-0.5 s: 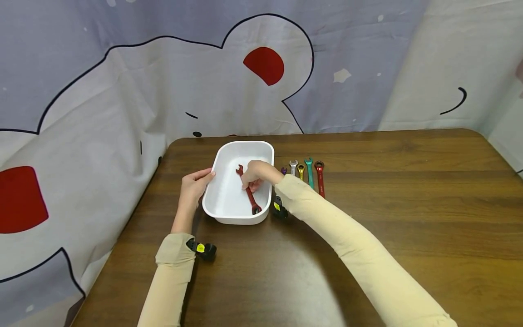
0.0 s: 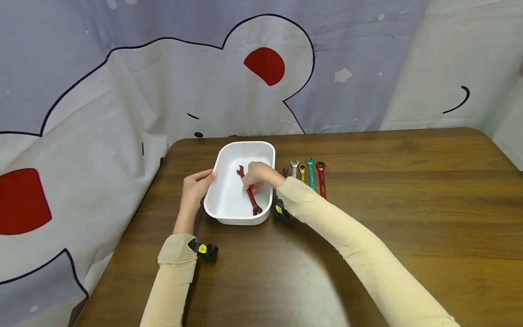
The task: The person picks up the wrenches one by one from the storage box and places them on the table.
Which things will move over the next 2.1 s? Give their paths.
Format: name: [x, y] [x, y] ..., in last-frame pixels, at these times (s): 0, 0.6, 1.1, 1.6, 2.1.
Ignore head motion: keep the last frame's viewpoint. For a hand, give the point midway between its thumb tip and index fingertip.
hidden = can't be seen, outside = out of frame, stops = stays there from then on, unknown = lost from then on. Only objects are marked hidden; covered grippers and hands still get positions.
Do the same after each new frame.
dark red combination wrench: [249, 191] [247, 191] [244, 192] [241, 188] [241, 182]
right hand: [246, 185] [245, 186] [241, 187] [238, 184] [236, 178]

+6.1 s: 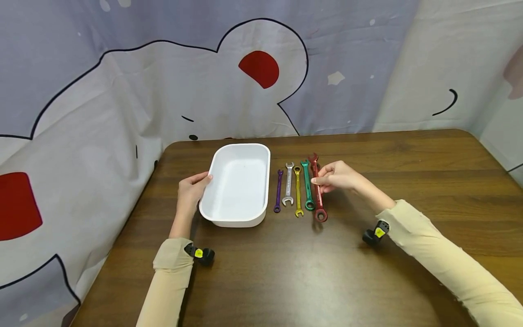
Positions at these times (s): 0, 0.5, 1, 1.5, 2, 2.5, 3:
dark red combination wrench: [317, 187] [329, 186] [333, 184] [331, 184] stops
right hand: [311, 182] [323, 180] stops

